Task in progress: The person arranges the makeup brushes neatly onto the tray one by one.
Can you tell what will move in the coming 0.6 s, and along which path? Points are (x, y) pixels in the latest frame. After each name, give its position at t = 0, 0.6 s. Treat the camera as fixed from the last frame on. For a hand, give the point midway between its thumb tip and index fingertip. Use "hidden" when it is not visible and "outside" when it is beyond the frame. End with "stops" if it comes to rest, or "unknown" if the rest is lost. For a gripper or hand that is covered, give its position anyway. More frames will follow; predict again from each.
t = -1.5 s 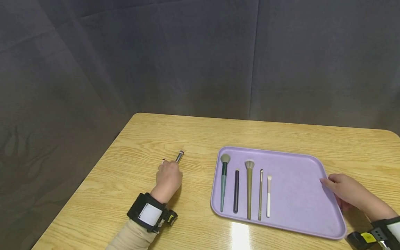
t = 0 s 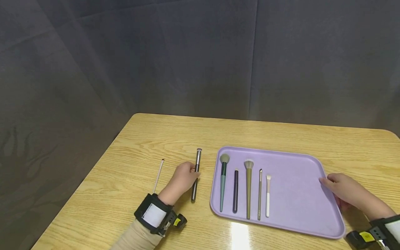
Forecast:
black makeup brush with silver ferrule: (196, 175) (212, 176)
left hand: (200, 169) (214, 171)

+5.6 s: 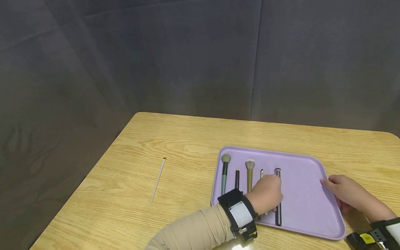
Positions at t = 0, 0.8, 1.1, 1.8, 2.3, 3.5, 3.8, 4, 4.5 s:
thin white angled makeup brush: (159, 179) (159, 179) (159, 179) (159, 179) (159, 179) hidden hidden hidden (163, 165)
left hand: (272, 192) (245, 178) (231, 176) (212, 172) (203, 171) (179, 167) (174, 167) (171, 170) (164, 172)

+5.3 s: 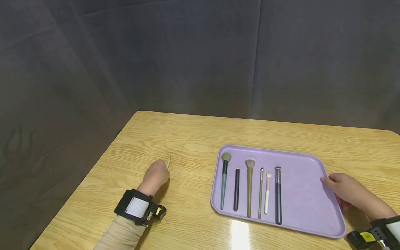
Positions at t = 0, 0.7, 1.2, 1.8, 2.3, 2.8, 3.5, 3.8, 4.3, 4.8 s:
thin white angled makeup brush: (168, 167) (183, 179) (192, 181) (199, 183) (205, 183) (213, 184) (220, 184) (224, 185) (228, 187) (233, 188)
left hand: (169, 170) (188, 168) (195, 169) (202, 169) (208, 171) (215, 171) (222, 172) (224, 174) (229, 175) (234, 176)

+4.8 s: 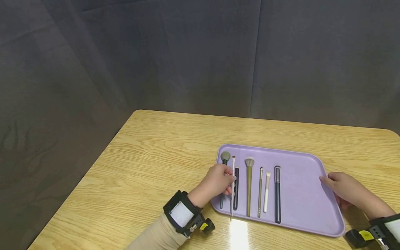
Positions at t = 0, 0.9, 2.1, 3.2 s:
thin white angled makeup brush: (233, 187) (237, 186) (256, 183) (273, 186)
left hand: (234, 175) (238, 175) (255, 171) (272, 175)

